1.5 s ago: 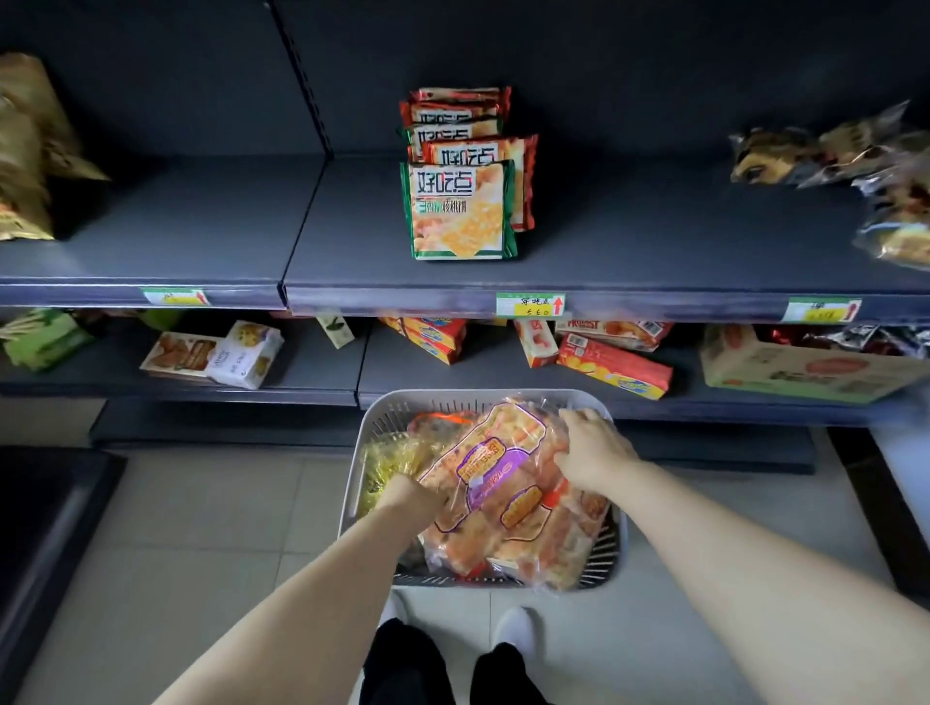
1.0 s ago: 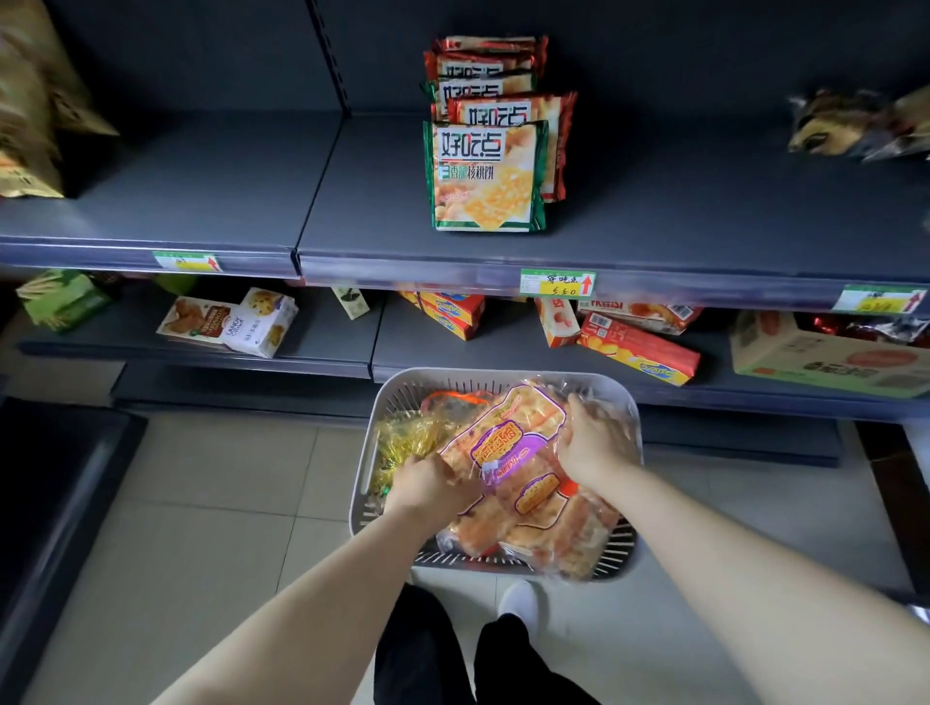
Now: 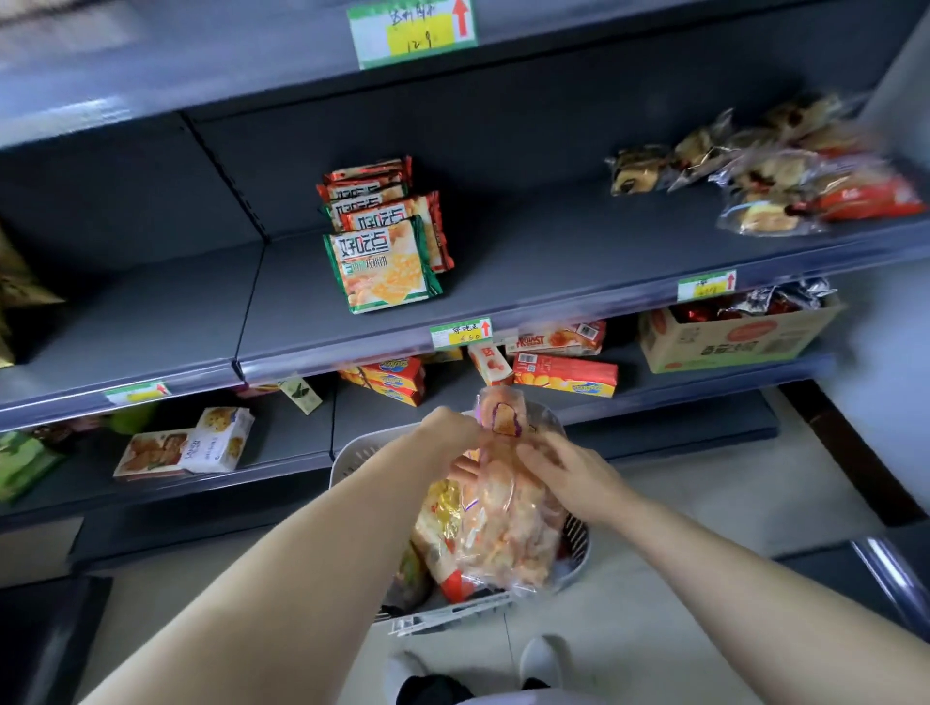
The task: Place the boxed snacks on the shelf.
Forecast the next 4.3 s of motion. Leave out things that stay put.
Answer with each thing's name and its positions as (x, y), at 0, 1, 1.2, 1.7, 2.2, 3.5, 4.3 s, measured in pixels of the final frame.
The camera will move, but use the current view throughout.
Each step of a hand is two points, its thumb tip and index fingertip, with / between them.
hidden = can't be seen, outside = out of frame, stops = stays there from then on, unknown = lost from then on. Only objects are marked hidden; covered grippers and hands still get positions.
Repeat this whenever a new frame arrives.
purple-label sachima pastry pack: (504, 472) (530, 484) (519, 481) (515, 484) (518, 486) (304, 353) outside
left hand: (489, 445)/(486, 446) (485, 464)/(451, 471) (463, 479)/(438, 497) (458, 482)/(441, 507) (460, 508)/(450, 510) (190, 378)/(190, 361) outside
right hand: (511, 447)/(521, 437) (588, 472)/(637, 459) (583, 474)/(623, 476) (602, 485)/(597, 480) (603, 489)/(594, 480) (394, 337)/(423, 297) outside

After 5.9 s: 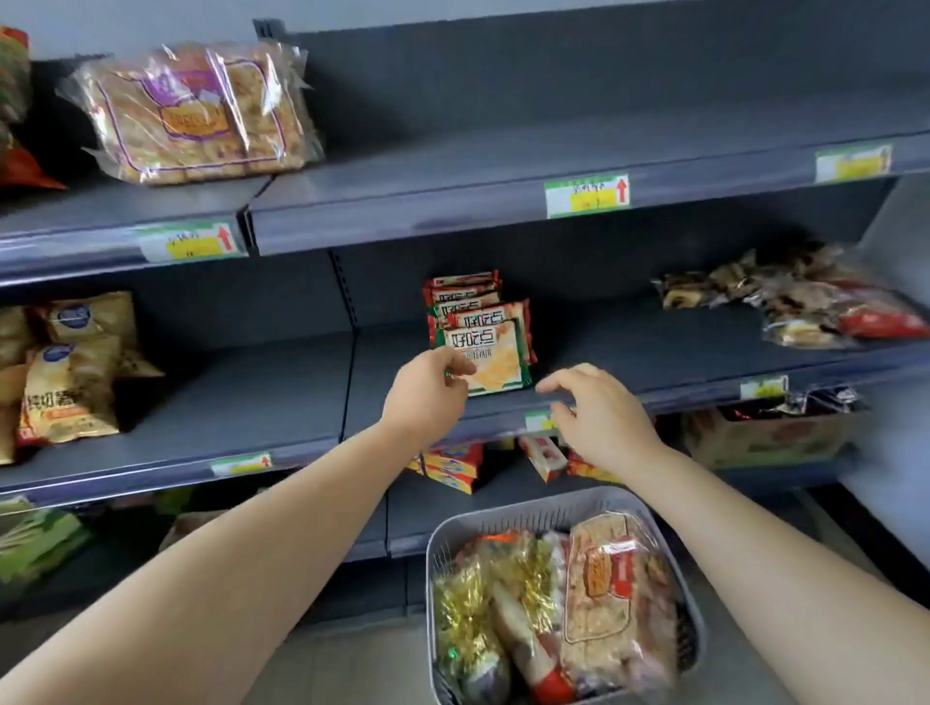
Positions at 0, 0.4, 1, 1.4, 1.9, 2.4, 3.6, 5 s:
red-label sachima pastry pack: (616, 596) (630, 599) (625, 585) (610, 578) (565, 590) (530, 559) (261, 262) (91, 118)
left hand: (453, 381)/(472, 369) (551, 593)/(540, 587) (544, 614)/(548, 607) (522, 594)/(516, 593) (487, 508)/(503, 552) (441, 486)/(448, 502) (88, 266)/(97, 267) (40, 177)/outside
right hand: (557, 399)/(538, 383) (663, 590)/(660, 579) (616, 626)/(659, 620) (618, 602)/(629, 597) (648, 614)/(620, 594) (580, 568)/(579, 562) (401, 252)/(439, 200) (227, 171)/(263, 94)

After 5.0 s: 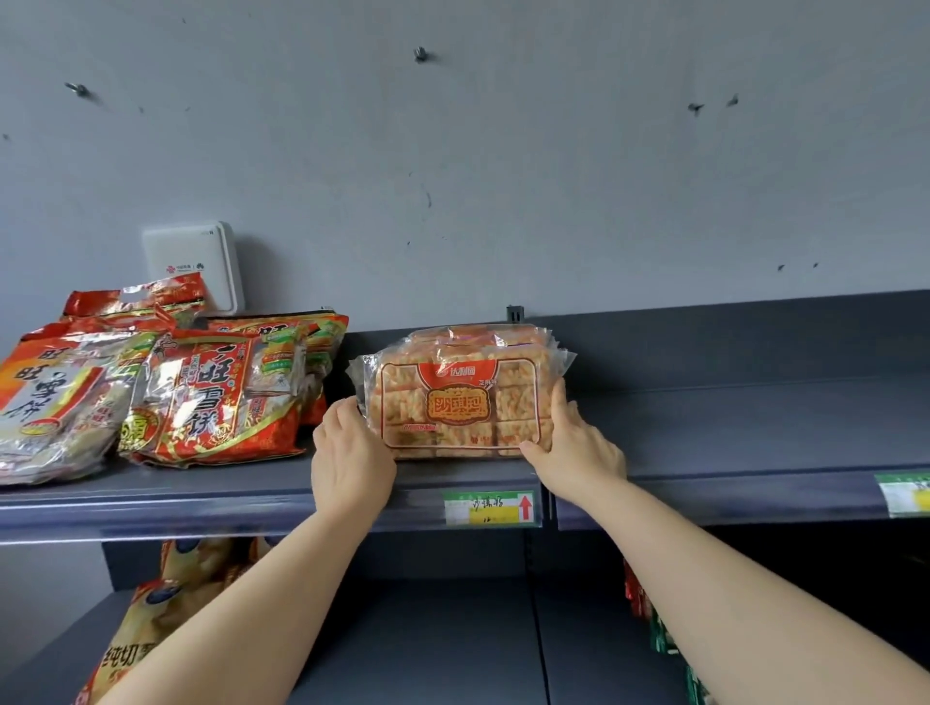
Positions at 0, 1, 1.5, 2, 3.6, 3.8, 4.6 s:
left hand: (370, 434)/(346, 394) (581, 435)/(586, 398) (468, 392)/(465, 344) (535, 399)/(538, 346) outside outside outside
right hand: (520, 435)/(558, 374) (717, 436)/(680, 406) (559, 381)/(563, 355) (578, 405)/(580, 373) outside outside outside

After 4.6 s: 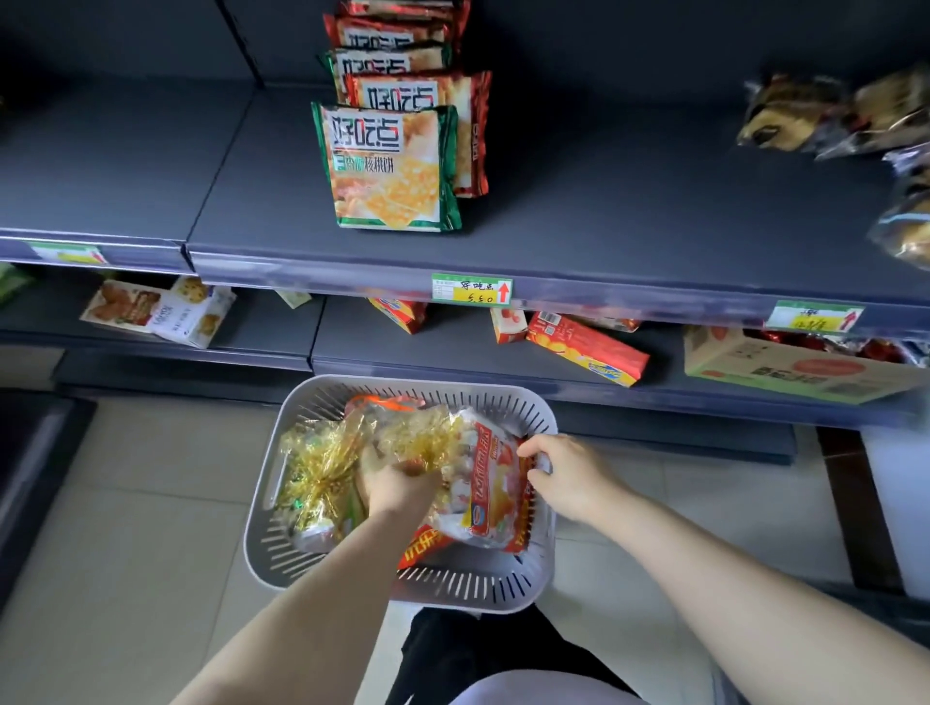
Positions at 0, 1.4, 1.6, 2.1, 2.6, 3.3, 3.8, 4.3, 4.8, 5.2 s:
pink strawberry pie bag with gold top: (477, 480) (315, 420) (303, 406) (274, 364) outside hidden hidden outside outside outside
left hand: (440, 478)/(396, 464) (167, 343)/(250, 359) (195, 424)/(259, 384) (161, 418)/(180, 348) unknown
right hand: (534, 462)/(516, 447) (358, 441)/(395, 419) (354, 422)/(401, 390) (333, 414)/(387, 361) unknown

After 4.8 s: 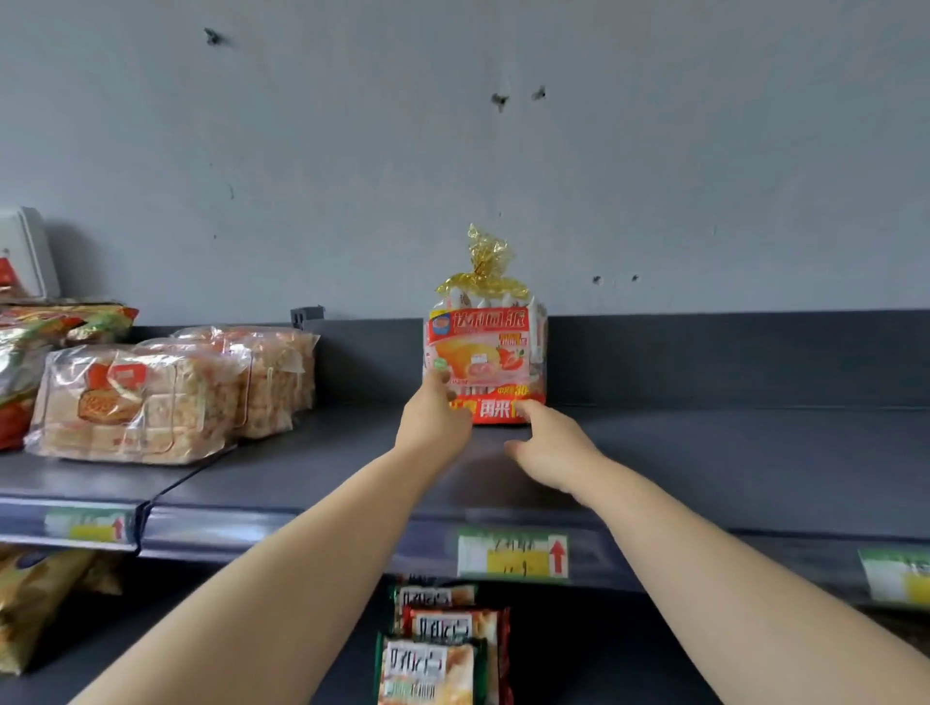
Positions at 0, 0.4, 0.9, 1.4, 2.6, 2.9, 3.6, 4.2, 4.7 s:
pink strawberry pie bag with gold top: (485, 353) (466, 389) stops
left hand: (458, 406)/(449, 373) (397, 542)/(441, 542) outside outside outside outside outside outside outside
right hand: (503, 436)/(511, 397) (494, 556)/(489, 502) outside outside outside outside outside outside outside

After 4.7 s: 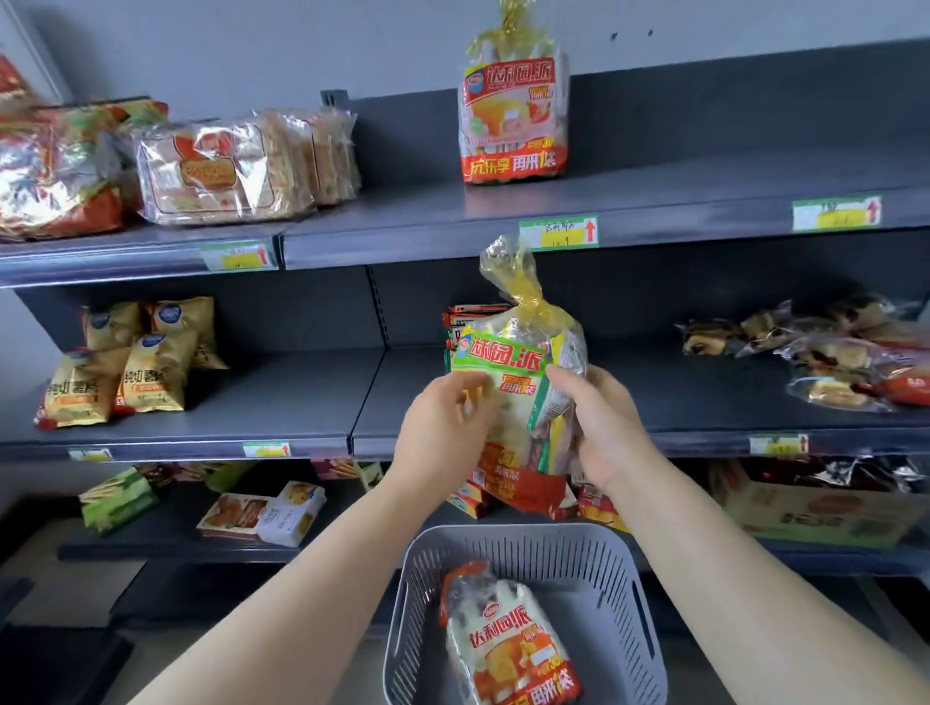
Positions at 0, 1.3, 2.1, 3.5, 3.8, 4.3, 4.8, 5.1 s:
pink strawberry pie bag with gold top: (513, 113) (544, 67) (531, 107) (507, 107) (503, 115) (503, 115) hidden hidden
green lemon pie bag with gold top: (516, 407) (452, 10) (477, 95) hidden hidden hidden hidden hidden
left hand: (495, 393)/(483, 366) (435, 81)/(402, 102) (440, 176)/(416, 157) (465, 109)/(466, 106) (483, 161)/(508, 145) (508, 436)/(508, 431) (487, 593)/(479, 595) (481, 626)/(480, 625)
right hand: (545, 365)/(549, 363) (570, 58)/(561, 73) (533, 106)/(554, 125) (527, 135)/(545, 132) (552, 206)/(553, 178) (585, 421)/(564, 403) (592, 577)/(574, 558) (577, 612)/(565, 602)

